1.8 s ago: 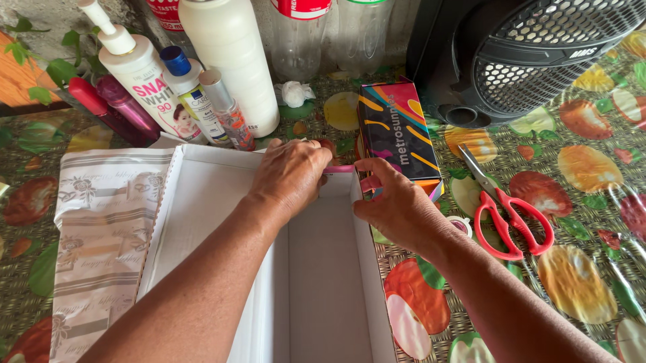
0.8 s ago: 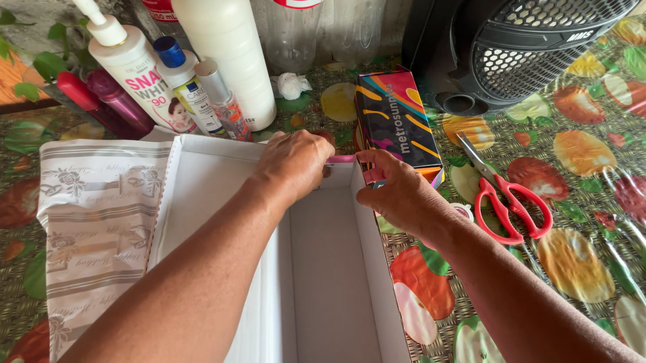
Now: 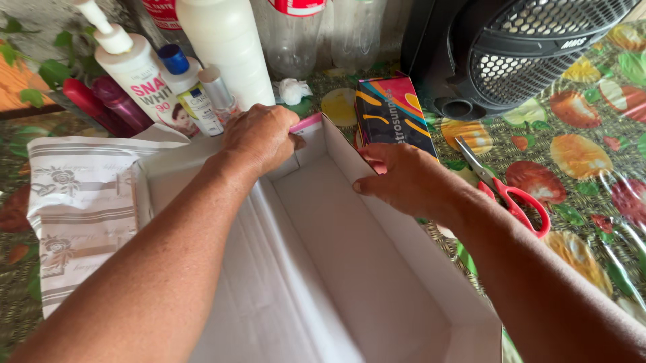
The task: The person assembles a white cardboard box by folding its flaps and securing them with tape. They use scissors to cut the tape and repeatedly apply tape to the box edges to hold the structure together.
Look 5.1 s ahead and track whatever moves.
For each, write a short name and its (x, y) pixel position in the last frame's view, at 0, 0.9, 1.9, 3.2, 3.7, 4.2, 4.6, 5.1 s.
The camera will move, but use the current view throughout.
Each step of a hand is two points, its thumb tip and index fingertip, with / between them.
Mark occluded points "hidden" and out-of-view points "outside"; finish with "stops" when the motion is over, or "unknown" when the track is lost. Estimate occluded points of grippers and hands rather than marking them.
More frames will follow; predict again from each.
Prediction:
white cardboard box with pink edge: (303, 252) (351, 228) (346, 237) (363, 279) (370, 269) (377, 262) (374, 267) (374, 261)
left hand: (303, 144)/(291, 136) (231, 178)/(221, 166) (241, 285)/(240, 281) (289, 219)/(258, 185) (298, 175)/(278, 138) (284, 161)/(283, 148) (267, 167)/(267, 153) (284, 157)/(284, 158)
right hand: (357, 189)/(360, 163) (345, 143)/(345, 95) (343, 201)/(341, 156) (332, 211)/(334, 162) (332, 179)/(334, 113) (342, 154)/(339, 112) (362, 152)/(359, 130) (347, 158)/(343, 154)

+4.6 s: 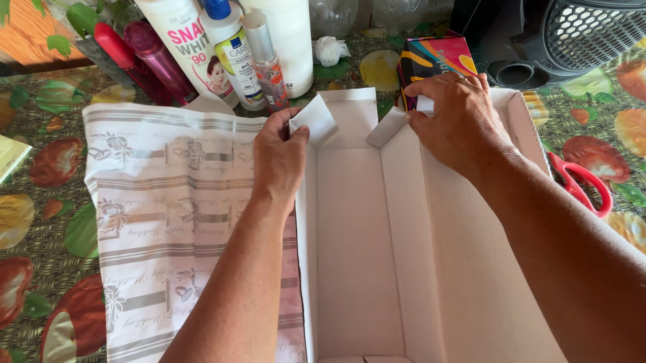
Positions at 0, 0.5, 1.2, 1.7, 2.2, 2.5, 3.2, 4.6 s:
white cardboard box with pink edge: (414, 237) (413, 232) (412, 226) (412, 226) (410, 226) (409, 228) (406, 225) (400, 194)
left hand: (307, 127)/(306, 112) (325, 117)/(324, 119) (335, 119)/(333, 118) (331, 122)/(329, 124) (329, 118)/(313, 86) (330, 118)/(333, 98) (316, 84)/(325, 102) (322, 66)/(317, 115)
right hand: (411, 115)/(409, 91) (392, 121)/(387, 118) (388, 121)/(378, 125) (385, 126)/(374, 122) (387, 125)/(377, 122) (382, 127)/(373, 124) (387, 123)/(381, 123) (372, 126)/(362, 101)

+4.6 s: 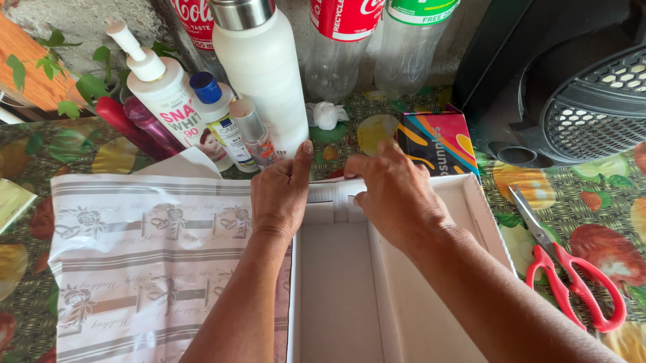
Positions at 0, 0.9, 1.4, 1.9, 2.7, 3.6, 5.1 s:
white cardboard box with pink edge: (384, 277) (373, 271) (371, 273) (372, 269) (375, 271) (379, 273) (373, 278)
left hand: (308, 143)/(305, 184) (314, 175)/(316, 184) (306, 175)/(312, 183) (305, 177)/(310, 185) (316, 193)/(317, 190) (327, 213)/(321, 199) (334, 195)/(325, 202)
right hand: (357, 204)/(348, 177) (364, 194)/(351, 183) (360, 200)/(348, 182) (350, 198)/(352, 187) (345, 204)/(355, 194) (350, 214)/(354, 201) (347, 200)/(347, 197)

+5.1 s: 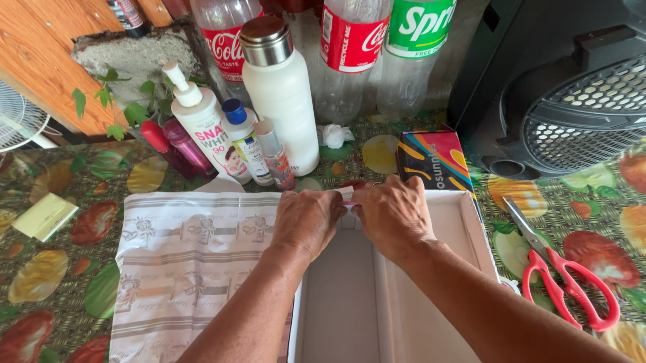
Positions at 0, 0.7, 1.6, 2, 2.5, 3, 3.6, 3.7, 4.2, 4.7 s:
white cardboard box with pink edge: (382, 282) (383, 296) (390, 296) (389, 295) (344, 285) (370, 295) (405, 304) (406, 305) (431, 314) (432, 315)
small roll of clear tape: (509, 287) (509, 287) (509, 287) (507, 286) (505, 285) (559, 244) (418, 192) (404, 205) (391, 218) (398, 217)
left hand: (344, 207)/(336, 213) (352, 210)/(350, 206) (372, 207)/(370, 201) (367, 212)/(366, 202) (335, 204)/(333, 192) (351, 209)/(351, 199) (371, 206)/(371, 197) (367, 207)/(372, 195) (371, 208)/(367, 201) (372, 211)/(373, 200)
right hand: (356, 211)/(356, 208) (364, 208)/(363, 189) (527, 239)/(539, 270) (489, 275)/(515, 257) (470, 283)/(516, 258) (522, 239)/(559, 217) (380, 207)/(414, 154) (363, 213)/(396, 157) (365, 237)/(398, 193) (366, 234)/(400, 199)

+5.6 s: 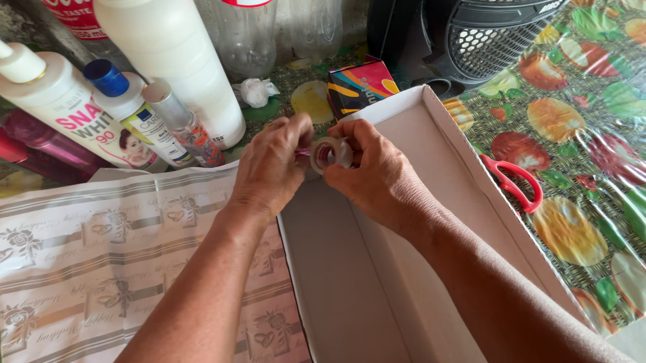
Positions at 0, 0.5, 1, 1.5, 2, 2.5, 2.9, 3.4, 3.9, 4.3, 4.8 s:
white cardboard box with pink edge: (389, 247) (386, 238) (387, 235) (390, 232) (390, 227) (397, 226) (390, 229) stops
small roll of clear tape: (330, 155) (329, 160) (331, 159) (329, 185) (330, 240) (322, 215) (327, 161) (329, 164) (326, 170) stops
left hand: (301, 158)/(307, 142) (303, 162)/(318, 151) (309, 162)/(310, 158) (303, 160)/(316, 154) (294, 161)/(309, 160) (298, 163)/(315, 164) (304, 181)/(315, 163) (321, 175)/(319, 165) (311, 173)/(312, 165) (316, 167)/(313, 164) (314, 166)/(313, 165)
right hand: (328, 172)/(337, 136) (322, 178)/(332, 142) (321, 182)/(335, 144) (331, 175)/(342, 167) (332, 243)/(326, 214) (326, 241)/(337, 212) (324, 175)/(333, 153) (323, 152)/(344, 185) (330, 166)/(334, 158) (333, 159)/(335, 152) (334, 159)/(338, 152)

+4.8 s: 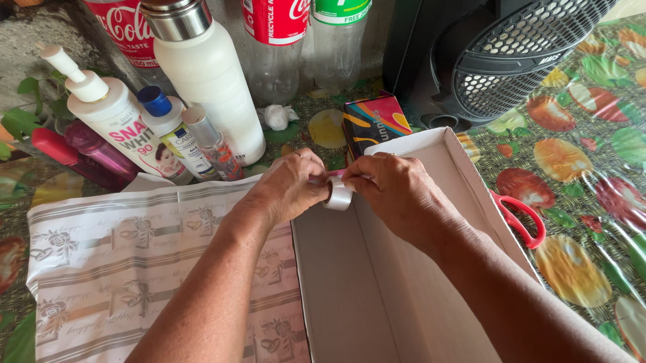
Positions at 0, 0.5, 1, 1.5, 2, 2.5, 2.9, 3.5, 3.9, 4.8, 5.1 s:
white cardboard box with pink edge: (396, 257) (395, 254) (397, 255) (396, 255) (397, 256) (399, 259) (400, 262) (398, 259) (400, 263) (412, 264) (413, 264)
small roll of clear tape: (338, 194) (339, 191) (341, 190) (340, 192) (342, 193) (341, 199) (340, 203) (349, 198) (355, 195) stops
left hand: (327, 188)/(326, 187) (328, 186)/(326, 187) (333, 181)/(327, 187) (334, 184)/(325, 186) (335, 185)/(326, 185) (331, 193)/(328, 190) (335, 193)/(332, 192) (324, 189)/(327, 195) (330, 198)/(330, 190) (349, 207)/(346, 191) (346, 205)/(346, 190)
right hand: (346, 183)/(350, 177) (348, 186)/(350, 177) (354, 180)/(356, 174) (355, 183)/(348, 168) (356, 183)/(357, 179) (356, 178)/(357, 179) (355, 182)/(356, 180) (374, 188)/(363, 172) (365, 184)/(370, 176) (363, 185)/(357, 179) (366, 182)/(361, 178)

